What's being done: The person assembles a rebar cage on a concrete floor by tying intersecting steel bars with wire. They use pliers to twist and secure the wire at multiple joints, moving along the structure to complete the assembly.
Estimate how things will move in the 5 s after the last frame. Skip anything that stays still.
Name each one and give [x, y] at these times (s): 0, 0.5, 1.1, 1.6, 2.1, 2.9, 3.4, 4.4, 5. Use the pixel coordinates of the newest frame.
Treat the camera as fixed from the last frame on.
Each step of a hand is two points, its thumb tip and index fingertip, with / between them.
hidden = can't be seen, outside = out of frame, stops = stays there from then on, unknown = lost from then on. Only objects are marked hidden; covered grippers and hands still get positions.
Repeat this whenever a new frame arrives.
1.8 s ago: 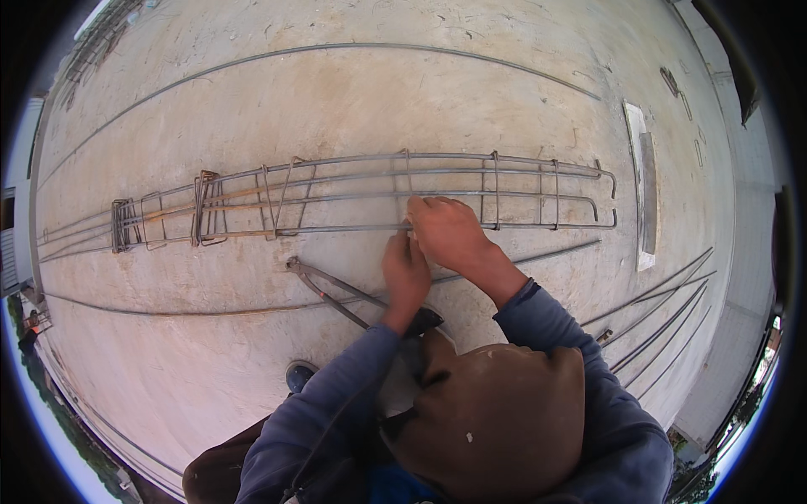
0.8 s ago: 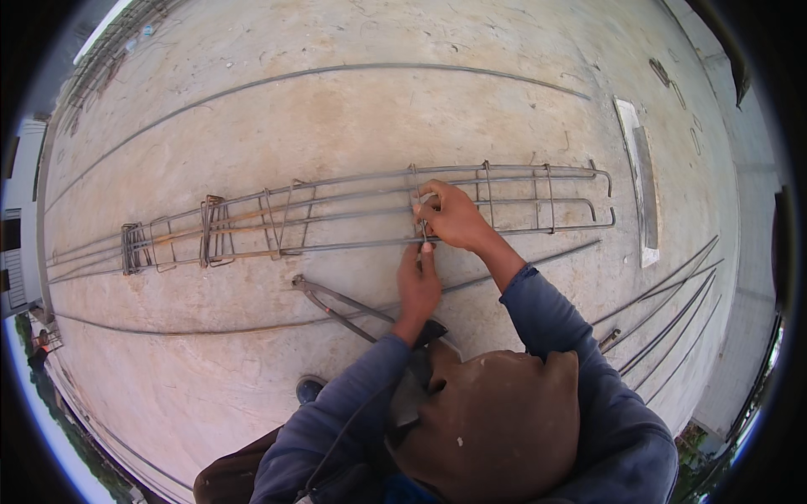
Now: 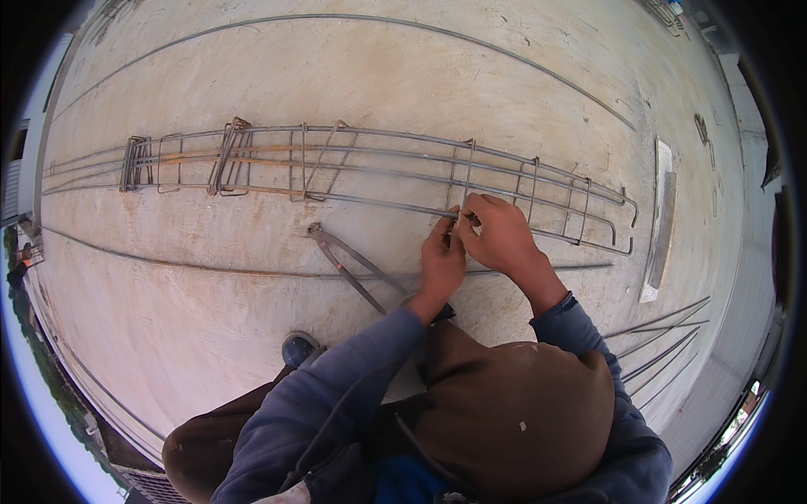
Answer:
long steel tying pliers: [353, 265] [353, 265] [353, 265] [353, 265] [353, 265] [353, 265] [353, 265] [353, 265] [337, 248]
thin tie wire: [458, 217] [458, 218] [464, 218] [460, 233] [456, 223] [468, 210] [461, 223] [459, 236] [450, 227]
left hand: [460, 223]/[462, 213] [464, 231]/[460, 208] [460, 229]/[454, 207] [456, 227]/[454, 211] [458, 225]/[449, 212] [461, 226]/[453, 211] [458, 228]/[452, 225] [460, 228]/[468, 236] [442, 236]/[435, 236]
right hand: [462, 217]/[470, 213] [467, 211]/[463, 229] [475, 204]/[473, 225] [466, 236]/[468, 253] [455, 224]/[449, 226] [482, 210]/[483, 206] [467, 226]/[469, 227] [486, 268]/[474, 264] [384, 300]/[385, 278]

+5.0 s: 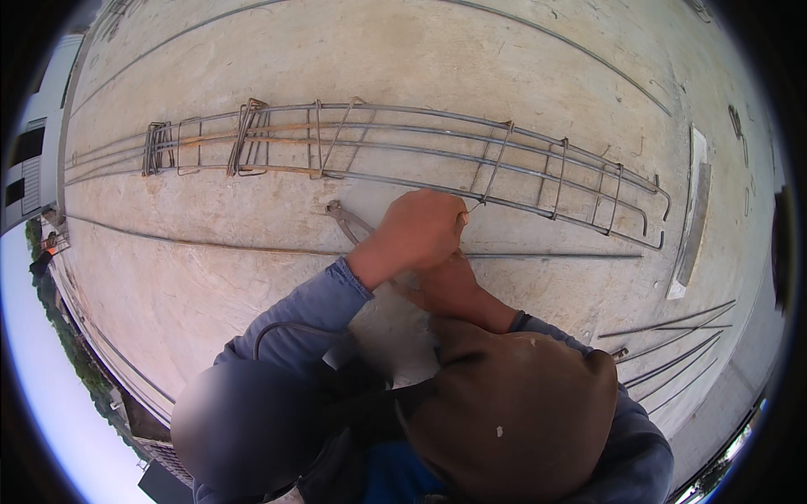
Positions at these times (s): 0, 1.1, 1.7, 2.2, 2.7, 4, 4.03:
long steel tying pliers: [356, 229] [503, 250] [492, 271] [491, 267] [490, 261] stops
thin tie wire: [472, 209] [488, 238] hidden hidden hidden hidden hidden
left hand: [462, 218]/[456, 218] [485, 248]/[495, 243] [497, 242]/[503, 253] [499, 234]/[510, 235] [506, 232]/[508, 240] [511, 218]/[495, 238] [513, 218]/[495, 238]
right hand: [404, 282]/[405, 259] [501, 277]/[505, 296] [520, 273]/[504, 307] [481, 320]/[500, 295] [473, 297]/[478, 298] [464, 298]/[470, 312] [463, 300]/[470, 313]

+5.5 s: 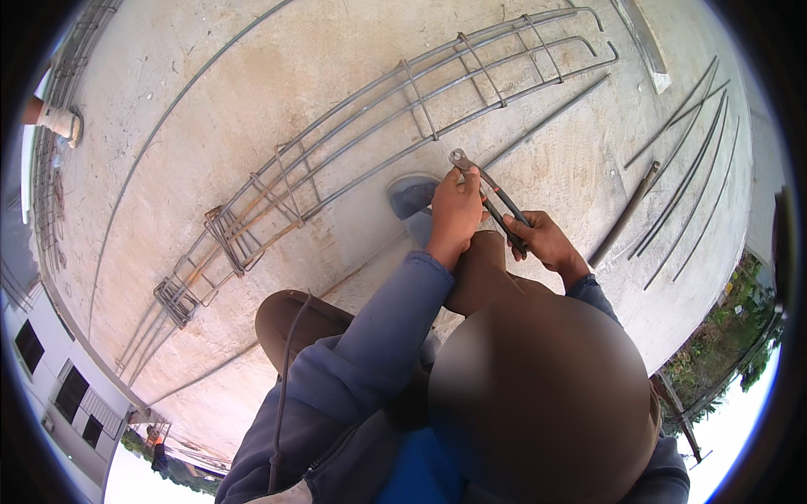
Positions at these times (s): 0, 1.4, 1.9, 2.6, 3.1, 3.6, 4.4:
long steel tying pliers: [490, 198] [537, 153] stops
thin tie wire: hidden [494, 126] [465, 124] [425, 121] [403, 101] [391, 88] [391, 73]
left hand: [474, 169]/[467, 169] [404, 63]/[385, 60] [396, 72]/[373, 92] [399, 73]/[362, 87] [402, 78]/[359, 95] [398, 76]/[382, 83] [394, 81]/[382, 77]
right hand: [503, 217]/[511, 238] [495, 142]/[490, 146] [470, 147]/[465, 148] [440, 132]/[442, 132] [412, 109]/[422, 116] [407, 104]/[412, 109] [403, 57]/[406, 59]

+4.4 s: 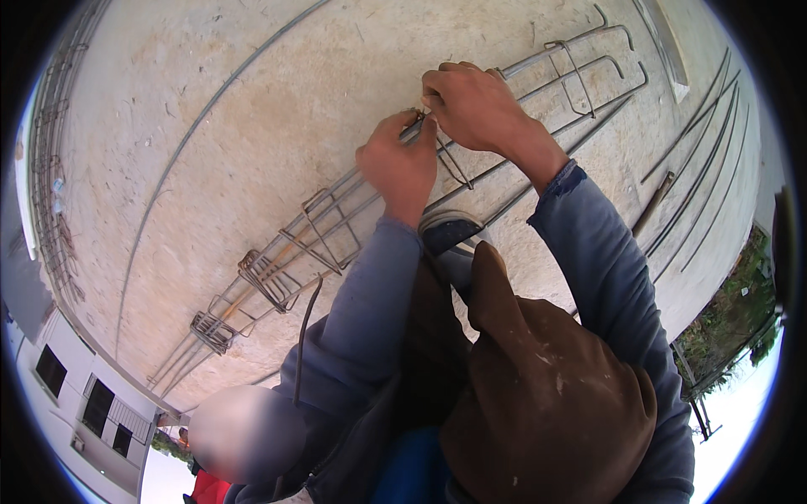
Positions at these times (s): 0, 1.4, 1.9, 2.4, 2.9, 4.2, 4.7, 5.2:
thin tie wire: [424, 113] [432, 119] [430, 117] [421, 113] [422, 117] [436, 125] [422, 119] [425, 120]
left hand: [427, 122]/[413, 115] [426, 120]/[418, 117] [433, 128]/[425, 118] [431, 120]/[424, 116] [418, 115]/[416, 115] [409, 116]/[414, 116] [419, 130]/[397, 98] [442, 130]/[413, 112]
right hand: [437, 98]/[439, 96] [451, 126]/[451, 119] [442, 120]/[444, 110] [429, 108]/[423, 101] [440, 132]/[435, 123] [427, 129]/[437, 122] [555, 220]/[576, 204] [562, 218]/[572, 221]

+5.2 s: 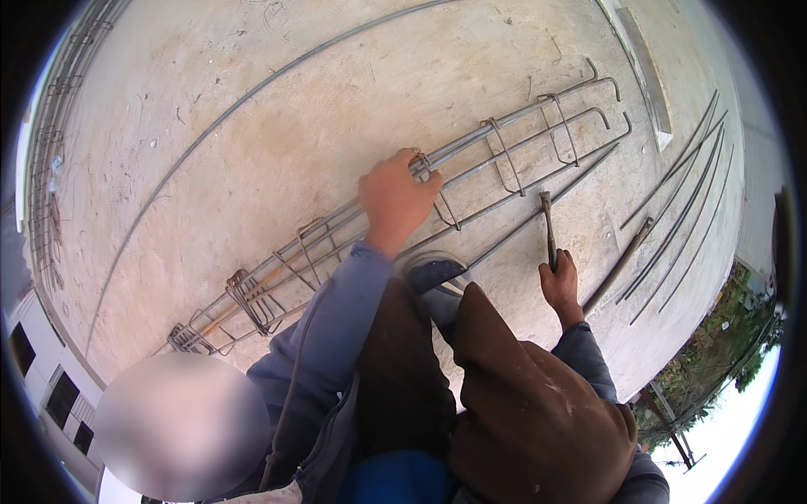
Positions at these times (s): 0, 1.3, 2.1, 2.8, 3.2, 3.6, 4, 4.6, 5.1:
long steel tying pliers: [550, 233] [504, 147] [447, 128] [432, 95] [470, 111] [469, 102] [471, 107] [476, 110] [481, 104]
left hand: [437, 174]/[410, 155] [421, 163]/[413, 147] [422, 155]/[427, 150] [419, 160]/[393, 127] [485, 100]/[449, 70] [487, 90]/[444, 60] [490, 91]/[445, 56] [504, 100]/[447, 52] [511, 92]/[482, 60]
right hand: [542, 262]/[551, 265] [551, 150]/[542, 134] [480, 130]/[484, 109] [416, 58]/[418, 58] [509, 71]/[505, 60] [481, 57]/[468, 53] [521, 71]/[505, 58] [522, 65]/[519, 59] [522, 67]/[491, 52]

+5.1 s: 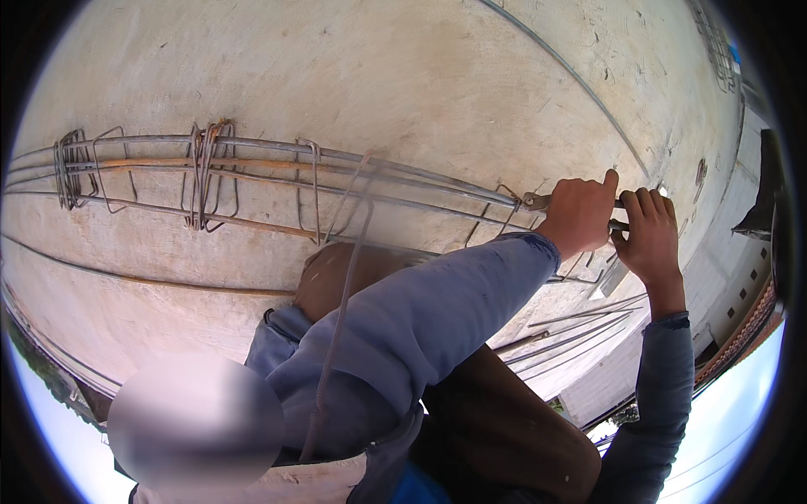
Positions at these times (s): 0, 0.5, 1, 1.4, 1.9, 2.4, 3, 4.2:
long steel tying pliers: [577, 208] [578, 172] [588, 173] [597, 173] [626, 284] [596, 263] [401, 304] [401, 305]
thin tie wire: hidden hidden hidden hidden [331, 189] [309, 258] [273, 225] hidden
left hand: [600, 224]/[606, 189] [600, 169]/[585, 141] [608, 184]/[588, 163] [609, 202]/[602, 179] [342, 195]/[340, 173] [314, 267]/[312, 246] [274, 235]/[266, 215] [366, 133]/[367, 100]
right hand: [622, 224]/[624, 201] [615, 145]/[608, 135] [628, 172]/[624, 160] [633, 166]/[625, 143] [592, 335]/[604, 349] [577, 299]/[581, 292] [416, 316]/[428, 306] [395, 278]/[405, 266]

